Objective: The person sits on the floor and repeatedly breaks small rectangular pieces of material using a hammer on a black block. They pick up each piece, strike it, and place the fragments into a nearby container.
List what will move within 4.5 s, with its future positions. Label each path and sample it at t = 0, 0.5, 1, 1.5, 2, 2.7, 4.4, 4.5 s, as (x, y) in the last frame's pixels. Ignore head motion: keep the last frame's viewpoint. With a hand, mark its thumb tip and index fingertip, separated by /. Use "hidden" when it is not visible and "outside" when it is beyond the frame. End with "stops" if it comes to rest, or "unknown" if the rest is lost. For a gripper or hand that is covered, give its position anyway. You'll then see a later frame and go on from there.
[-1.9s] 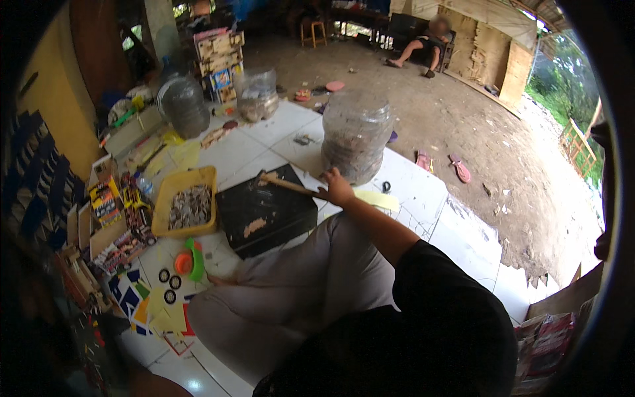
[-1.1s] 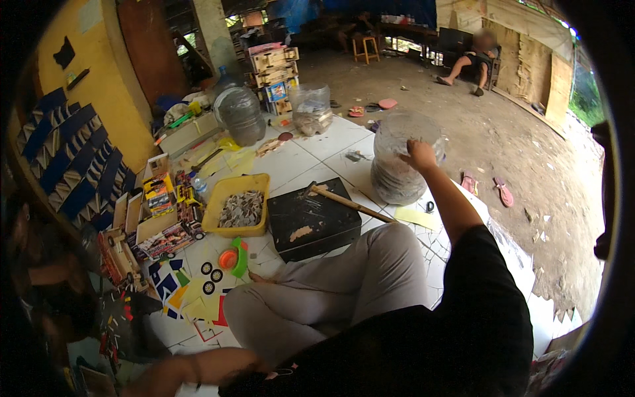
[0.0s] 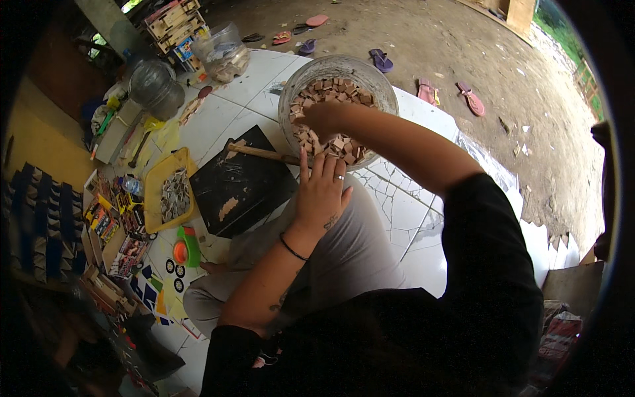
right hand: (324, 138)/(299, 125) (363, 130)/(344, 129) (344, 111)/(331, 103) (319, 144)/(308, 134) (306, 130)/(303, 102) (313, 107)/(327, 84) (304, 112)/(310, 96) (305, 114)/(311, 98)

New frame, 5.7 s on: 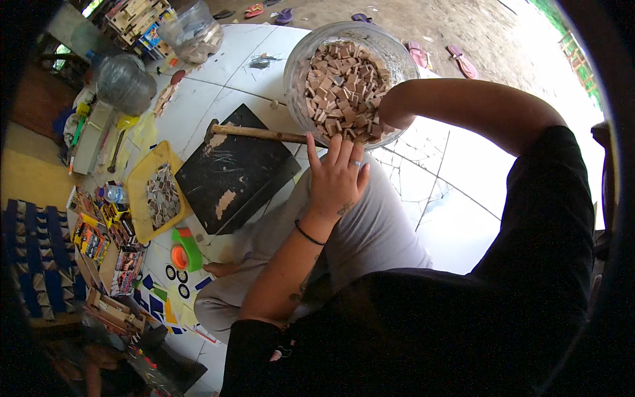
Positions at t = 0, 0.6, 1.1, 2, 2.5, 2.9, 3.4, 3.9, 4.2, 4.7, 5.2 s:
pair of small grey square pieces: hidden hidden hidden hidden (357, 55) (224, 169) (208, 183) stops
left hand: (366, 165)/(357, 147) (364, 165)/(356, 144) (364, 164)/(356, 145) (364, 164)/(355, 144) (367, 164)/(359, 143) (373, 162)/(369, 137) (369, 151)/(366, 134) (366, 162)/(358, 142) (362, 163)/(355, 144) unknown
right hand: (395, 123)/(392, 120) (330, 76)/(317, 67) (322, 63)/(326, 56) (334, 75)/(335, 70) (351, 45)/(344, 41) (225, 166)/(227, 167) (208, 159)/(207, 158) (392, 114)/(382, 120) (377, 100)/(366, 107) (379, 113)/(379, 119) (360, 102)/(360, 93)

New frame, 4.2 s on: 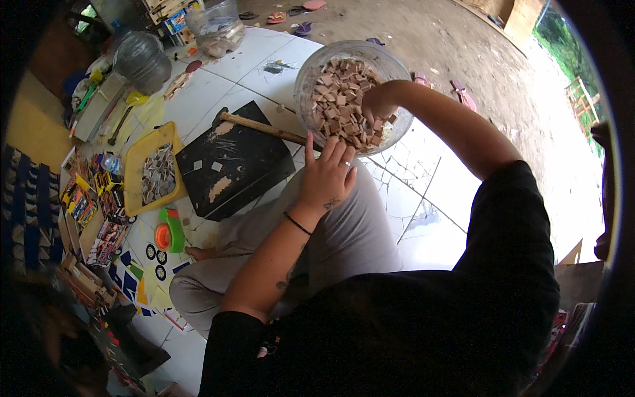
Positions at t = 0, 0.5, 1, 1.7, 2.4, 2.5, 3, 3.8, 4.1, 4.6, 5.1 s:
handful of small grey square pieces: hidden hidden hidden (342, 110) hidden hidden hidden (362, 74) hidden hidden hidden
right hand: (376, 117)/(365, 123) (377, 130)/(376, 135) (360, 118)/(362, 110) (343, 113)/(348, 116) (351, 109)/(353, 106) (362, 118)/(364, 112) (358, 119)/(360, 113) (362, 54)/(347, 55) (360, 127)/(365, 116) (345, 96)/(348, 99) (360, 119)/(364, 114)

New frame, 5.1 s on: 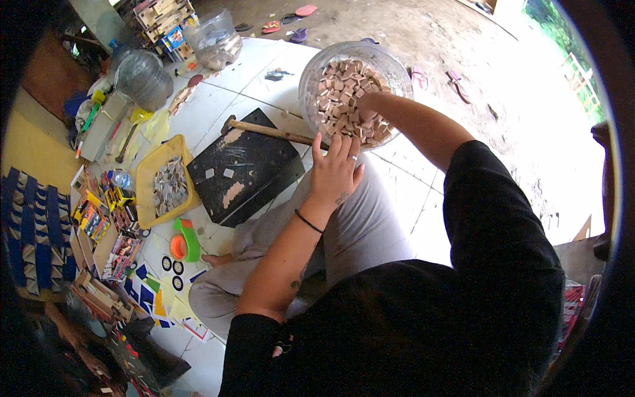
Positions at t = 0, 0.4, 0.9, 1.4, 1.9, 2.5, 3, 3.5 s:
handful of small grey square pieces: hidden hidden hidden hidden hidden (353, 117) (395, 82) (235, 166)
left hand: (361, 166)/(355, 141) (360, 166)/(354, 143) (362, 164)/(357, 141) (360, 164)/(357, 141) (357, 166)/(353, 143) (357, 166)/(351, 144) (360, 165)/(355, 143) (370, 157)/(367, 136)
right hand: (363, 117)/(366, 112) (361, 113)/(362, 105) (359, 112)/(363, 109) (361, 121)/(361, 117) (353, 131)/(352, 125) (361, 106)/(351, 114) (390, 47)/(384, 60) (215, 164)/(224, 168)

